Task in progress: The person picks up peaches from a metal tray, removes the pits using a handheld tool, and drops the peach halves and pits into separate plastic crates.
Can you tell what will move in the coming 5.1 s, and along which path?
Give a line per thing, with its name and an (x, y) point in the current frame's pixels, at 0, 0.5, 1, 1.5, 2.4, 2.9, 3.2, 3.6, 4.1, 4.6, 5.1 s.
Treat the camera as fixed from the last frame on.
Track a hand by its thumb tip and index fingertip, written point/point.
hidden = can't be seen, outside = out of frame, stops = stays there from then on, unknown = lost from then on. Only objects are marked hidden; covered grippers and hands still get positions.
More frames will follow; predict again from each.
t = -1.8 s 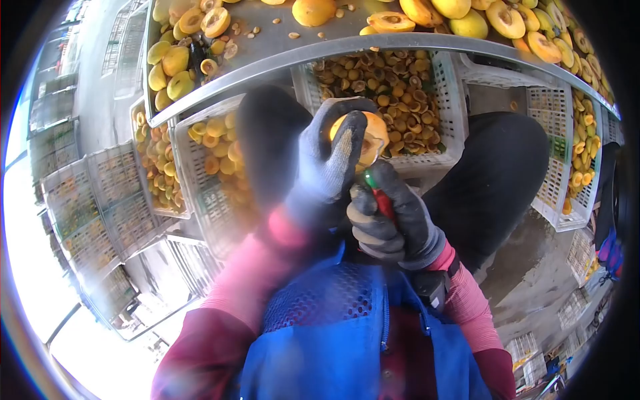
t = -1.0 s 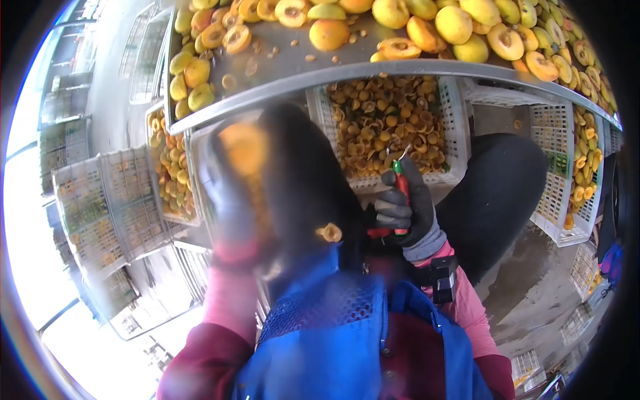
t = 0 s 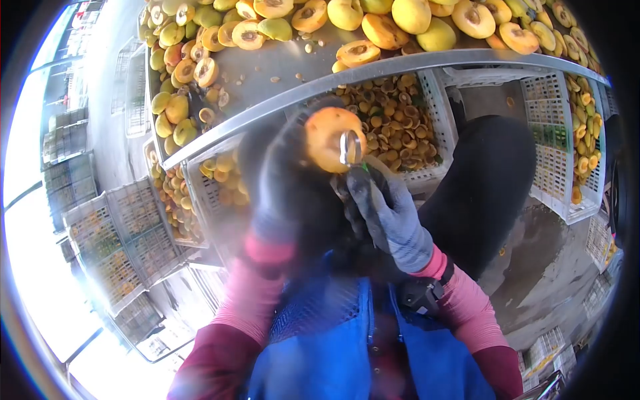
red and green pitting tool: (362, 172) (359, 204) (364, 204) (381, 197) (382, 148) (356, 182) (355, 198) (358, 199) (356, 200) (357, 216) (368, 192)
orange peach half: (335, 139) (342, 169) (353, 172) (325, 169) hidden hidden hidden hidden hidden hidden hidden
yellow peach half: (275, 29) (275, 29) (275, 29) (275, 29) (313, 92) (332, 154) (336, 169) (343, 170) (346, 172) (351, 176) hidden
left hand: (283, 126)/(314, 106) (309, 157)/(327, 140) (346, 155)/(356, 146) (300, 163)/(301, 149) (310, 85)/(302, 80) (318, 151)/(312, 133) (328, 175)/(315, 150) (330, 175)/(321, 147) (343, 174)/(332, 139) (337, 158)/(350, 153) (205, 155)/(201, 152)
right hand: (358, 184)/(348, 161) (351, 214)/(358, 183) (354, 217)/(341, 208) (384, 180)/(382, 223) (380, 142)/(365, 152) (346, 198)/(346, 184) (347, 214)/(344, 199) (351, 214)/(350, 198) (346, 219)/(344, 196) (362, 196)/(357, 232) (371, 170)/(360, 194)

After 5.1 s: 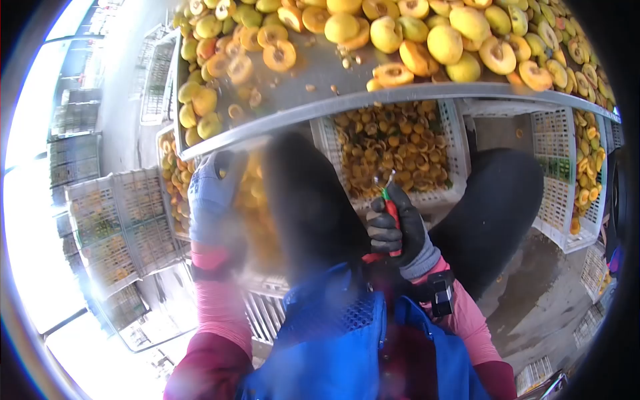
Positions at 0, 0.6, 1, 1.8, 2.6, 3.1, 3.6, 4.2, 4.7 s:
red and green pitting tool: (390, 205) (397, 178) (368, 190) (378, 228) (387, 204) (393, 183) (364, 188) (368, 226) (383, 212)
orange peach half: (279, 55) (330, 84) (357, 161) (371, 183) (219, 169) hidden hidden hidden hidden
yellow peach half: (240, 69) (240, 69) (240, 69) (240, 69) (240, 69) (277, 70) (352, 163) (366, 182) (326, 184)
left hand: (236, 148)/(231, 146) (335, 91)/(311, 70) (346, 164)/(341, 136) (371, 188)/(371, 161) (227, 156)/(218, 152) (283, 68)/(276, 54) (354, 180)/(340, 135) (360, 162)/(366, 155) (320, 186)/(309, 163)
right hand: (393, 185)/(383, 205) (400, 169)/(382, 180) (364, 197)/(365, 177) (382, 202)/(360, 230) (390, 184)/(380, 202) (398, 165)/(379, 181) (355, 197)/(359, 180) (364, 220)/(354, 230) (387, 196)/(379, 230)

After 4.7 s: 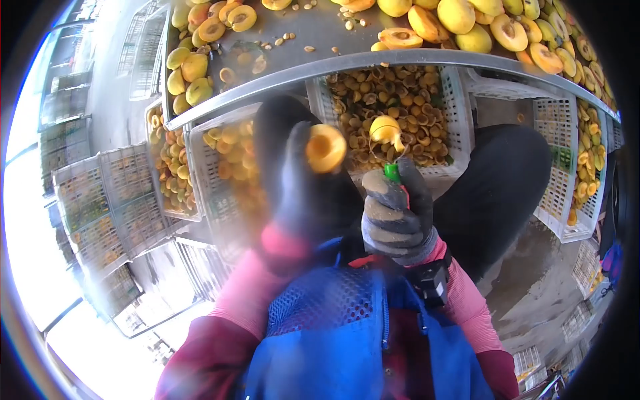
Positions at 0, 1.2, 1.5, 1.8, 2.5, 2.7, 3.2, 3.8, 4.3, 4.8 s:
red and green pitting tool: (394, 177) (380, 141) (383, 156) (366, 185) (370, 213) (374, 205) (386, 194) (412, 144) (416, 127) (429, 125)
yellow peach half: hidden (342, 148) (346, 148) (353, 156) (368, 165) (366, 170) (254, 170) hidden hidden hidden
left hand: (319, 149)/(307, 125) (349, 171)/(359, 126) (331, 128)/(342, 127) (342, 141)/(349, 126) (358, 155)/(362, 135) (364, 153)/(375, 152) (248, 166)/(237, 149) unknown
right hand: (398, 160)/(391, 197) (366, 153)/(357, 133) (361, 171)/(371, 160) (361, 197)/(367, 169) (376, 200)/(353, 214) (379, 186)/(377, 224) (394, 173)/(384, 197) (407, 132)/(399, 146) (417, 114)/(409, 122) (428, 115)/(424, 114)

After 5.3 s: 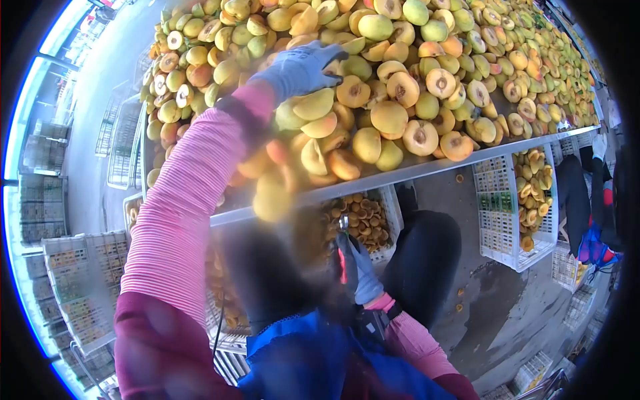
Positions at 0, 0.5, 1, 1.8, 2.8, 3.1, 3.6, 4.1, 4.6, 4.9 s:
red and green pitting tool: (343, 250) (328, 261) (328, 271) (319, 294) (323, 294) (357, 276) (363, 262) (337, 254) (307, 282) (307, 289)
yellow peach half: hidden (309, 259) (301, 282) (302, 284) (296, 272) (202, 260) hidden hidden hidden hidden
yellow peach half: (272, 197) hidden hidden hidden hidden (307, 247) (306, 229) (322, 271) (288, 268) (293, 272)
left hand: (336, 76)/(337, 47) (297, 256)/(293, 238) (296, 271)/(299, 254) (293, 273)/(303, 265) (282, 259)/(294, 255) (209, 256)/(195, 245) (326, 231)/(306, 222) (320, 282)/(320, 241) (275, 262)/(286, 253) (290, 279)/(284, 263)
right hand: (342, 242)/(337, 241) (315, 270)/(312, 258) (315, 275)/(316, 267) (319, 302)/(319, 283) (327, 280)/(324, 304) (361, 259)/(350, 270) (373, 245)/(357, 253) (332, 264)/(330, 252) (301, 288)/(308, 279) (304, 297)/(307, 280)

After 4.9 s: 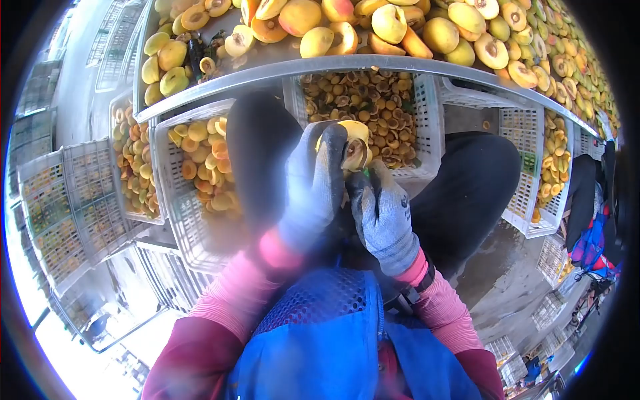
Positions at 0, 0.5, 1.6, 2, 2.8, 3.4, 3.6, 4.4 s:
red and green pitting tool: (366, 175) (382, 188) (382, 204) (375, 207) (374, 206) (409, 206) (384, 186) (388, 163)
yellow peach half: (352, 145) (366, 154) (370, 154) (363, 164) (373, 173) (359, 162) (336, 158) (285, 188)
left hand: (344, 155)/(341, 128) (370, 178)/(358, 133) (377, 149)/(380, 141) (373, 163)/(375, 144) (370, 155)/(380, 154) (347, 136)/(367, 143) (330, 143)/(327, 126) (275, 192)/(251, 159)
right hand: (360, 186)/(368, 162) (372, 204)/(379, 178) (390, 178)/(367, 212) (382, 183)/(370, 217) (383, 191)/(380, 226) (410, 183)/(401, 223) (392, 168)/(376, 191) (371, 165)/(378, 153)

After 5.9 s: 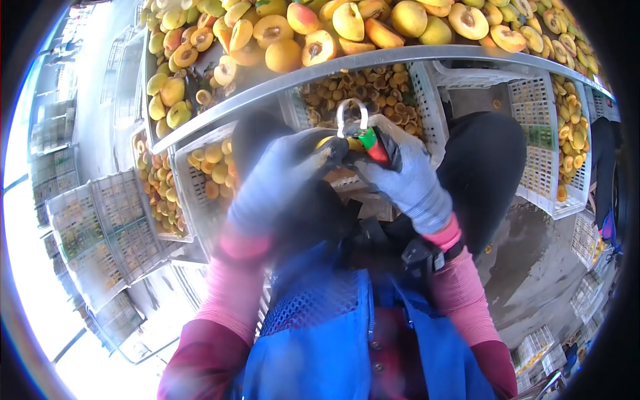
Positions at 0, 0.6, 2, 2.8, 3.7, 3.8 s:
red and green pitting tool: (370, 141) (347, 179) (360, 187) (379, 149) (364, 153) (362, 152)
blushed yellow peach half: (338, 147) (329, 149) (273, 165) hidden hidden hidden
yellow-orange peach half: (283, 56) (283, 56) (283, 56) (284, 60) (329, 143) (329, 143)
left hand: (343, 153)/(345, 143) (312, 148)/(317, 139) (253, 153)/(268, 145) (301, 72)/(281, 42) (325, 142)/(330, 126) (327, 146)/(329, 129)
right hand: (358, 157)/(362, 133) (341, 188)/(345, 175) (366, 163)/(358, 188) (386, 127)/(364, 147) (353, 163)/(360, 148) (352, 160)/(361, 154)

